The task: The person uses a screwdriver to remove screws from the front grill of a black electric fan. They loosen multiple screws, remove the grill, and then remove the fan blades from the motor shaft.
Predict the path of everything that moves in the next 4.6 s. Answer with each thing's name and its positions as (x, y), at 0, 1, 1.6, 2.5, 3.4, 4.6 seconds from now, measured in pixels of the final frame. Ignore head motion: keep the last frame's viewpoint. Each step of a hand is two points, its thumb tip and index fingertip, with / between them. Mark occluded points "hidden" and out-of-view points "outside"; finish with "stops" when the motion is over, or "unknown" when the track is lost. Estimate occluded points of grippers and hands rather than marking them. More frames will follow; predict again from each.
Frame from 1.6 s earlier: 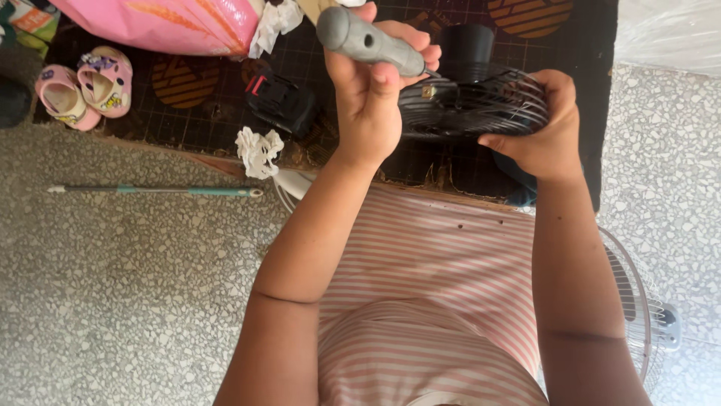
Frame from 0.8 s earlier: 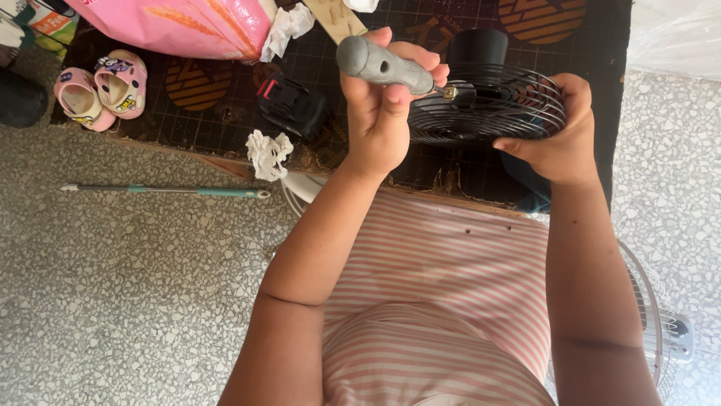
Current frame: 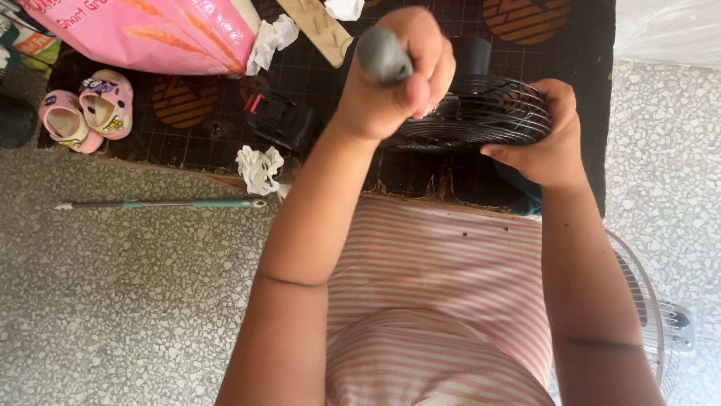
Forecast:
small black electric fan: (471, 109) (458, 116) (465, 120) (468, 123) (490, 101) (478, 78)
gray-handled screwdriver: (394, 65) (378, 69) (366, 94) (364, 89) (457, 129) (629, 119)
left hand: (433, 83)/(424, 69) (344, 65)/(385, 28) (320, 126)/(386, 92) (351, 97)/(364, 71) (477, 55)/(461, 62) (511, 117)/(522, 70)
right hand: (483, 148)/(530, 98) (472, 150)/(523, 111) (476, 156)/(527, 112) (475, 160)/(533, 123) (483, 187)/(517, 109) (700, 99)/(671, 108)

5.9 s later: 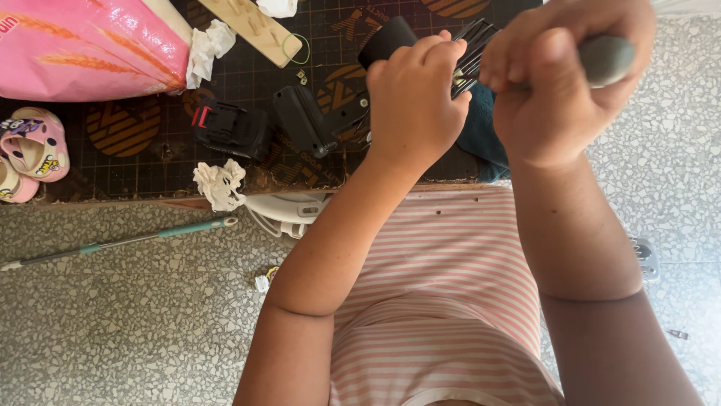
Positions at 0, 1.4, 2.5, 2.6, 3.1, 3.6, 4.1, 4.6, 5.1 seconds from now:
small black electric fan: (422, 73) (453, 87) (429, 87) stops
gray-handled screwdriver: (546, 68) (535, 72) (583, 89) (583, 84) (568, 82) (565, 85) (565, 77) (564, 99) (558, 62)
left hand: (463, 92)/(458, 43) (462, 135)/(451, 52) (452, 140)/(459, 78) (452, 140)/(459, 78) (452, 138)/(460, 76) (453, 137)/(458, 74) (449, 139)/(459, 78) (436, 148)/(467, 92) (439, 136)/(458, 69)
right hand: (561, 43)/(558, 51) (600, 20)/(572, 37) (680, 47)/(623, 52) (671, 46)/(620, 55) (641, 42)/(600, 54) (648, 50)/(603, 57) (554, 53)/(575, 53) (519, 127)/(547, 114) (533, 49)/(592, 27)

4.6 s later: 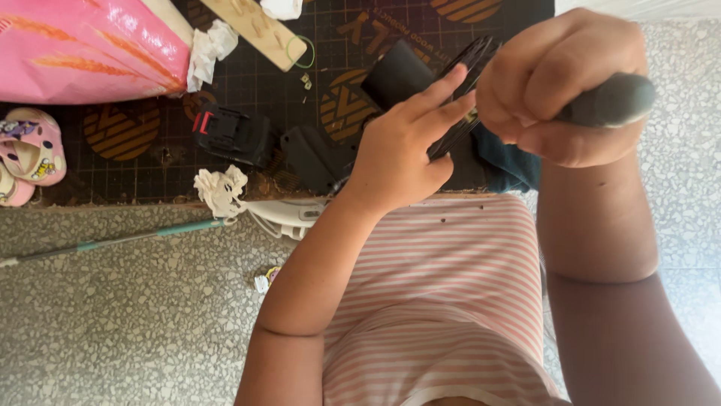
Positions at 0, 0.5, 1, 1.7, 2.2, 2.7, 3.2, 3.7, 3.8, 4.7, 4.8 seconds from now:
small black electric fan: (437, 90) (435, 85) (431, 90) (437, 81) (430, 80) (421, 84) (433, 79) (428, 79) (426, 77) (441, 77) (440, 77)
gray-handled screwdriver: (575, 105) (569, 66) (547, 97) (548, 112) (553, 44) (528, 57) (545, 81) (525, 81) (533, 69) (539, 90) (533, 97)
left hand: (440, 150)/(473, 93) (442, 137)/(464, 69) (434, 141)/(458, 79) (439, 142)/(471, 83) (443, 129)/(455, 62) (428, 130)/(446, 63) (441, 133)/(458, 66) (432, 129)/(447, 62) (432, 129)/(445, 61) (440, 131)/(472, 73) (437, 131)/(468, 73)
right hand: (527, 133)/(555, 121) (543, 53)/(606, 30) (589, 85)/(589, 67) (519, 143)/(534, 123) (548, 62)/(584, 46) (545, 67)/(559, 44) (550, 92)/(558, 66) (544, 110)/(547, 83) (540, 101)/(551, 55) (560, 111)/(560, 108) (573, 132)/(556, 122)

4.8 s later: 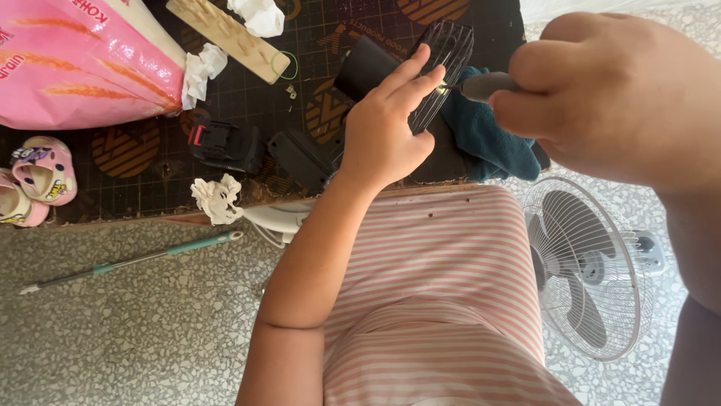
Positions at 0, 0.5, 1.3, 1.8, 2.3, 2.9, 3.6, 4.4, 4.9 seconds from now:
small black electric fan: (417, 77) (399, 80) (416, 89) (428, 96) (417, 104) (416, 106) (374, 116) (363, 145) (365, 100)
gray-handled screwdriver: (501, 87) (502, 75) (507, 104) (512, 114) (553, 154) (519, 156) (511, 160) (434, 187) (500, 159)
left hand: (420, 129)/(443, 70) (417, 134)/(426, 72) (428, 143)/(443, 91) (434, 149)/(460, 101) (452, 153)/(468, 117) (448, 152)/(467, 124) (418, 163)/(413, 138) (372, 191)/(347, 112) (399, 196)/(361, 121)
right hand: (543, 118)/(525, 109) (506, 92)/(515, 42) (538, 114)/(522, 88) (523, 112)/(542, 107) (542, 150)/(525, 147) (538, 185)/(502, 137) (486, 174)/(482, 169) (393, 193)/(420, 182) (423, 154)/(470, 141)

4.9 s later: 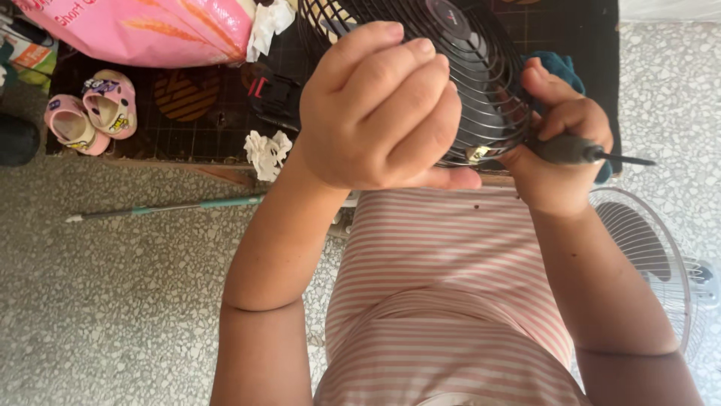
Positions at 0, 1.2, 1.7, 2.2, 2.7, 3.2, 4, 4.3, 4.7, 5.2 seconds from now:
small black electric fan: (439, 68) (446, 94) (446, 96) (408, 63) (397, 60) (383, 62) (378, 64) (381, 65) (390, 77) (397, 66)
gray-handled screwdriver: (575, 150) (570, 162) (569, 165) (489, 135) (515, 154) (510, 154) (506, 159) (508, 167) (540, 182) (537, 190)
left hand: (468, 171)/(440, 86) (481, 163)/(436, 81) (480, 162)/(437, 83) (456, 92)/(460, 87) (436, 70)/(450, 51) (423, 83)/(433, 67) (423, 86)/(433, 69) (425, 90)/(436, 74) (429, 105)/(441, 91) (443, 103)/(475, 73)
right hand: (487, 136)/(543, 126) (498, 166)/(537, 142) (499, 162)/(541, 145) (464, 137)/(489, 122) (510, 171)/(522, 133) (512, 168)/(504, 138) (514, 166)/(496, 148) (521, 167)/(495, 157) (545, 160)/(506, 175) (547, 168)/(508, 176)

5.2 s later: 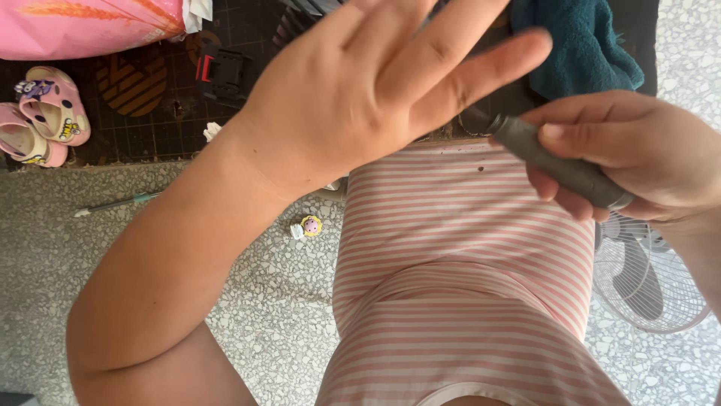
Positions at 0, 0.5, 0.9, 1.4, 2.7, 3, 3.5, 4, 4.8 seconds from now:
small black electric fan: (338, 23) (351, 3) outside (332, 17) (324, 32) (341, 40) (398, 54) (443, 37) (439, 27)
gray-handled screwdriver: (543, 153) (557, 113) (525, 113) (502, 115) (506, 109) (506, 125) (549, 71) outside outside
left hand: (407, 64)/(443, 17) (405, 39)/(417, 17) (408, 57)/(418, 28) (395, 77)/(401, 58) (384, 89)/(398, 56) (414, 107)/(426, 85) (393, 110)/(383, 56) (442, 104)/(426, 51) (449, 64)/(435, 51)
right hand: (557, 125)/(508, 138) (562, 84)/(518, 106) (531, 104)/(516, 106) (513, 129)/(507, 109) (503, 138)/(514, 99) (510, 136)/(504, 113) (509, 102)/(467, 38) (610, 25)/outside (685, 13)/outside

